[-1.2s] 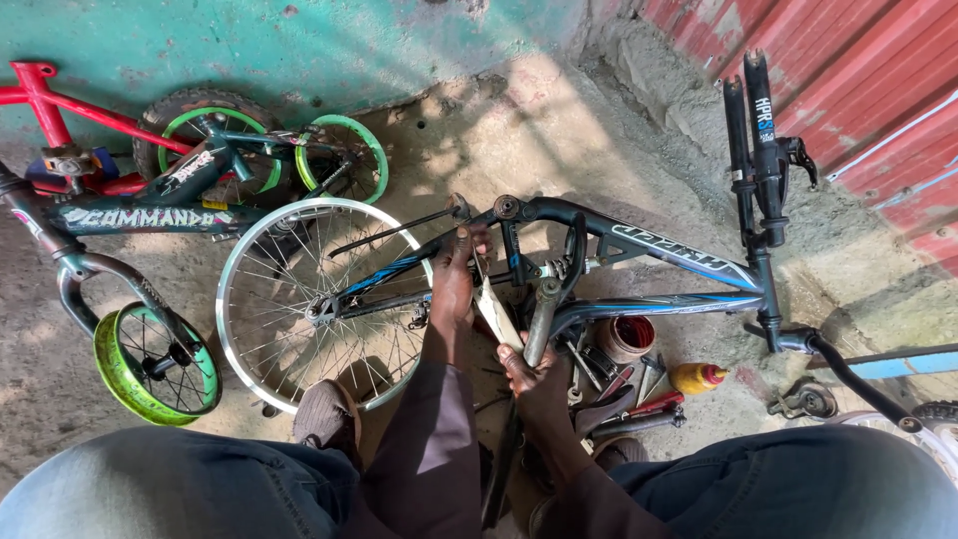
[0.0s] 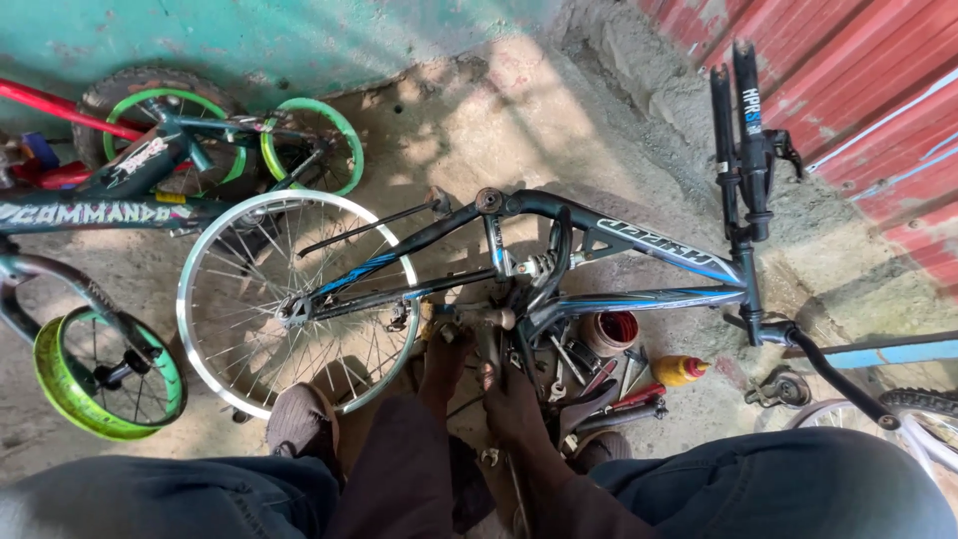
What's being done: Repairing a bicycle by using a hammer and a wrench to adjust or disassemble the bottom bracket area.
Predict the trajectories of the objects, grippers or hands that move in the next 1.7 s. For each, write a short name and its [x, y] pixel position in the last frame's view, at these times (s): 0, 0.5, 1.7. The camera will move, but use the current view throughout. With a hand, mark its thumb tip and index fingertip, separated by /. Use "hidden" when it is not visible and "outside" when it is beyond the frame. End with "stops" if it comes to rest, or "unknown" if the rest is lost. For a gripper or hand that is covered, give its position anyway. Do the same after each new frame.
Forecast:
left hand: [474, 336]/[467, 328] [451, 320]/[470, 324] [440, 318]/[461, 315]

